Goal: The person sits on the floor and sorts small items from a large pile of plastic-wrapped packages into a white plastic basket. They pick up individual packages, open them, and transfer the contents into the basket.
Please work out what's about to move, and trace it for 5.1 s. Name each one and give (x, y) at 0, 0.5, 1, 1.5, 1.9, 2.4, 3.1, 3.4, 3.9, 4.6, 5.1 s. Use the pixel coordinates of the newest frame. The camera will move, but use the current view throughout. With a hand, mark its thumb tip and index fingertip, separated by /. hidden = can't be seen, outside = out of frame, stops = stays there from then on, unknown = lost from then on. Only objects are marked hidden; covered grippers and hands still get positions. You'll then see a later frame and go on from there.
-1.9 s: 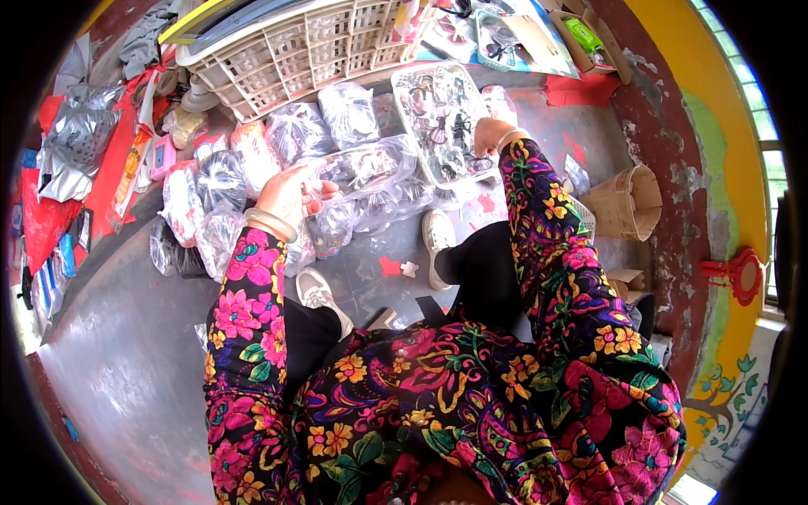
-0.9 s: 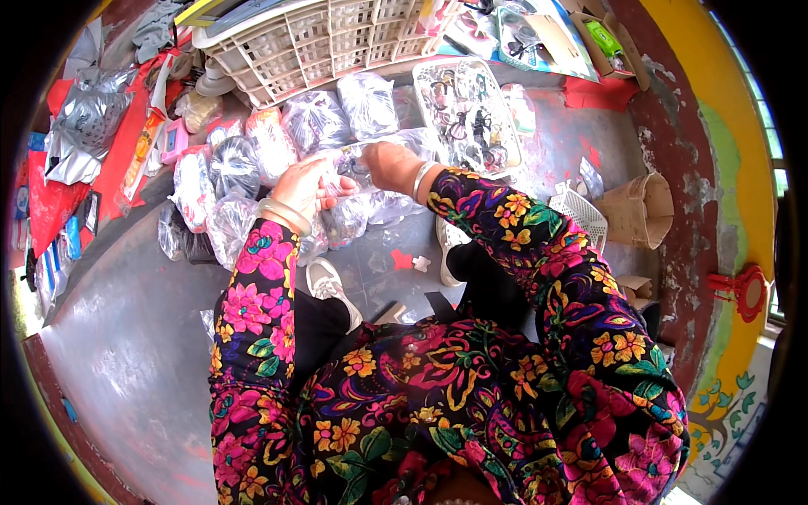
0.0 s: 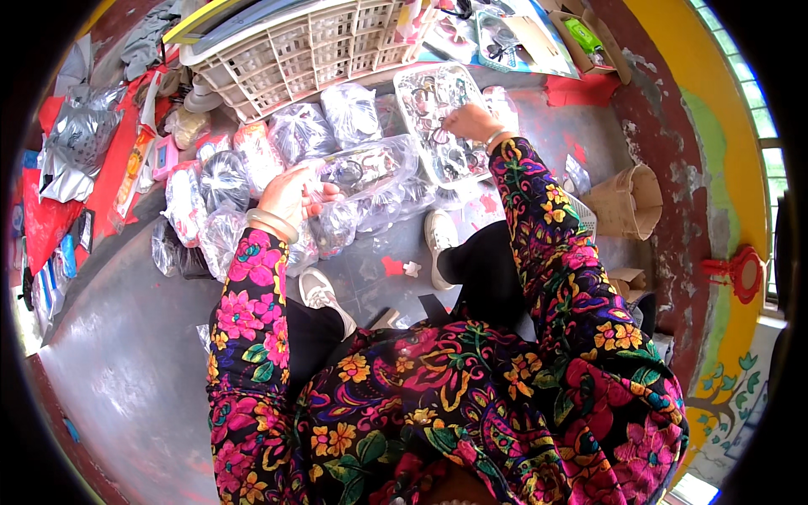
clear plastic bag of hair ties: (364, 170) (358, 171) (354, 172) (359, 171) (344, 176) (351, 162) (355, 168) (351, 171) (353, 170) (354, 169) (340, 177)
dark hair tie with pink ornament: hidden hidden hidden hidden hidden hidden hidden hidden hidden (449, 133) (333, 178)
left hand: (310, 165)/(325, 164) (304, 169)/(319, 166) (300, 170)/(315, 168) (301, 169)/(315, 165) (297, 171)/(310, 169) (297, 168)/(309, 167) (299, 167)/(310, 166) (298, 165)/(309, 170) (299, 163)/(313, 165) (298, 166)/(312, 165) (290, 173)/(305, 171)
right hand: (452, 132)/(450, 131) (461, 151)/(459, 150) (451, 156)/(447, 154) (459, 156)/(456, 156) (405, 137)/(398, 136) (323, 177)/(325, 171) (428, 114)/(421, 110) (437, 131)/(432, 117) (440, 130)/(434, 118) (459, 125)/(459, 120) (364, 158)/(366, 162)

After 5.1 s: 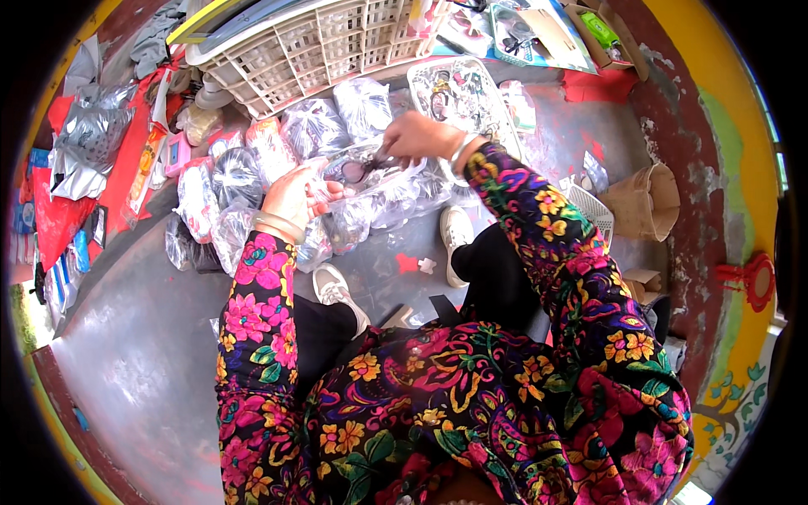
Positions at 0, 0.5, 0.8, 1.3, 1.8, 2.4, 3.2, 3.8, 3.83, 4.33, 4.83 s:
clear plastic bag of hair ties: (366, 169) (355, 170) (378, 152) (379, 170) (377, 164) (380, 162) (379, 163) (368, 161) (363, 161) (361, 165) (373, 160)
dark hair tie with pink ornament: (359, 169) (342, 178) hidden hidden hidden hidden hidden hidden hidden hidden hidden
pale beaded hair tie: hidden hidden hidden hidden hidden (495, 135) (485, 114) (375, 170) (362, 176) hidden hidden
right hand: (391, 151)/(393, 155) (362, 168)/(357, 166) (356, 193)/(357, 187) (371, 166)/(360, 166) (503, 128)/(504, 130) (495, 130)/(494, 128) (491, 103)/(487, 103) (379, 163)/(377, 161) (374, 167)/(371, 165) (383, 165)/(373, 157) (372, 202)/(363, 203)

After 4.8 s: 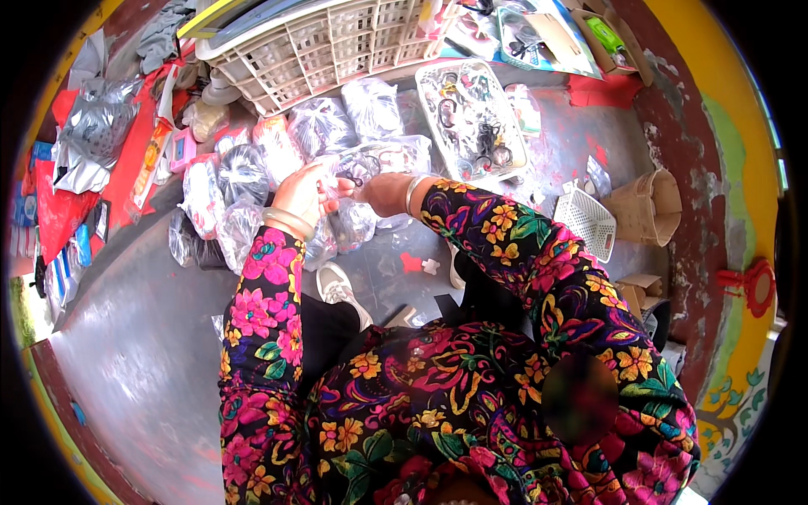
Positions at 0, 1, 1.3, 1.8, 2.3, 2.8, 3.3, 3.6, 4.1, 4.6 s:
clear plastic bag of hair ties: (376, 160) (392, 157) (394, 158) (389, 161) (383, 161) (385, 161) (383, 161) (384, 161) (371, 168) (372, 167)
left hand: (324, 163)/(338, 160) (333, 148)/(346, 151) (330, 144)/(338, 145) (329, 146)/(337, 149) (317, 148)/(329, 148) (319, 150)/(332, 151) (319, 153)/(332, 154) (323, 152)/(334, 154) (306, 165)/(314, 166) (309, 165)/(319, 165)
right hand: (374, 202)/(366, 203) (497, 187)/(489, 185) (424, 234)/(415, 224) (394, 243)/(380, 225) (402, 236)/(390, 221) (407, 236)/(395, 221) (399, 235)/(387, 221) (398, 235)/(385, 222) (392, 235)/(378, 222) (386, 235)/(374, 222)

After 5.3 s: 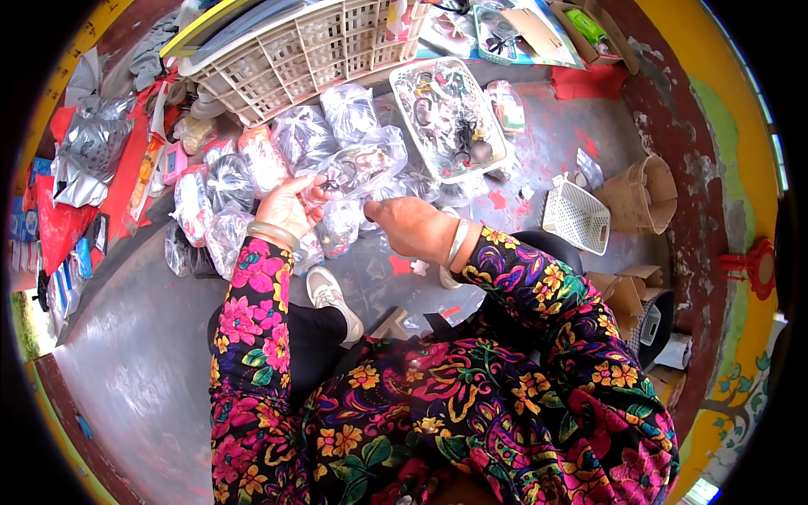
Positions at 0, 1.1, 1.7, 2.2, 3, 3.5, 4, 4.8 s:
clear plastic bag of hair ties: (360, 165) (356, 168) (352, 167) (352, 166) (355, 168) (348, 160) (337, 154) (341, 164)
left hand: (307, 176)/(319, 178) (296, 169)/(311, 170) (292, 165)/(301, 162) (294, 169)/(305, 165) (299, 161)/(307, 162) (278, 149)/(291, 148) (261, 143)/(276, 143) (280, 148)/(292, 150)
right hand: (391, 226)/(380, 215) (380, 234)/(371, 225) (401, 237)/(393, 231) (404, 241)/(396, 233) (402, 222)/(388, 209) (439, 240)/(431, 229) (409, 246)/(401, 240) (398, 228)/(370, 215)

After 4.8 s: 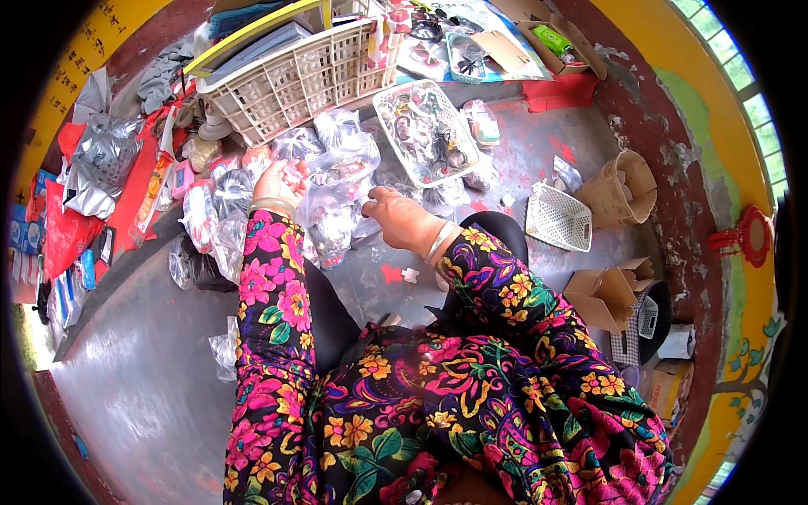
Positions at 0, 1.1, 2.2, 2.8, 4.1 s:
right hand: (391, 223)/(366, 213) (385, 219)/(372, 206) (381, 210)/(379, 205) (354, 202)/(356, 201) (466, 146)/(464, 145)

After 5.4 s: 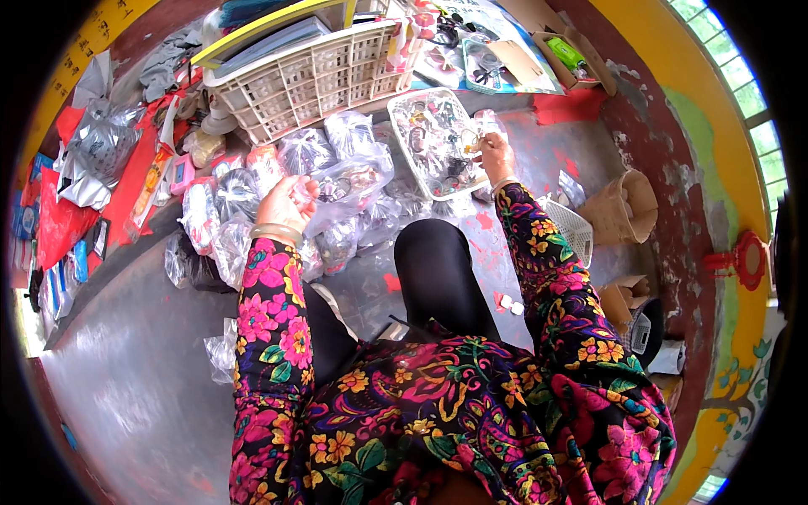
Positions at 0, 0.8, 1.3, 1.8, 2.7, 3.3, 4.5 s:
clear plastic bag of hair ties: (348, 182) (341, 185) (346, 186) (358, 182) (342, 194) (337, 197) hidden
black bow hair tie: (456, 165) (456, 165) (456, 165) (458, 169) (362, 183) (327, 188) hidden
right hand: (482, 141)/(481, 139) (364, 187)/(362, 184) (375, 163)/(374, 160) (461, 171)/(463, 163) (382, 177)/(387, 185) (340, 179)/(346, 185) (469, 157)/(466, 147)

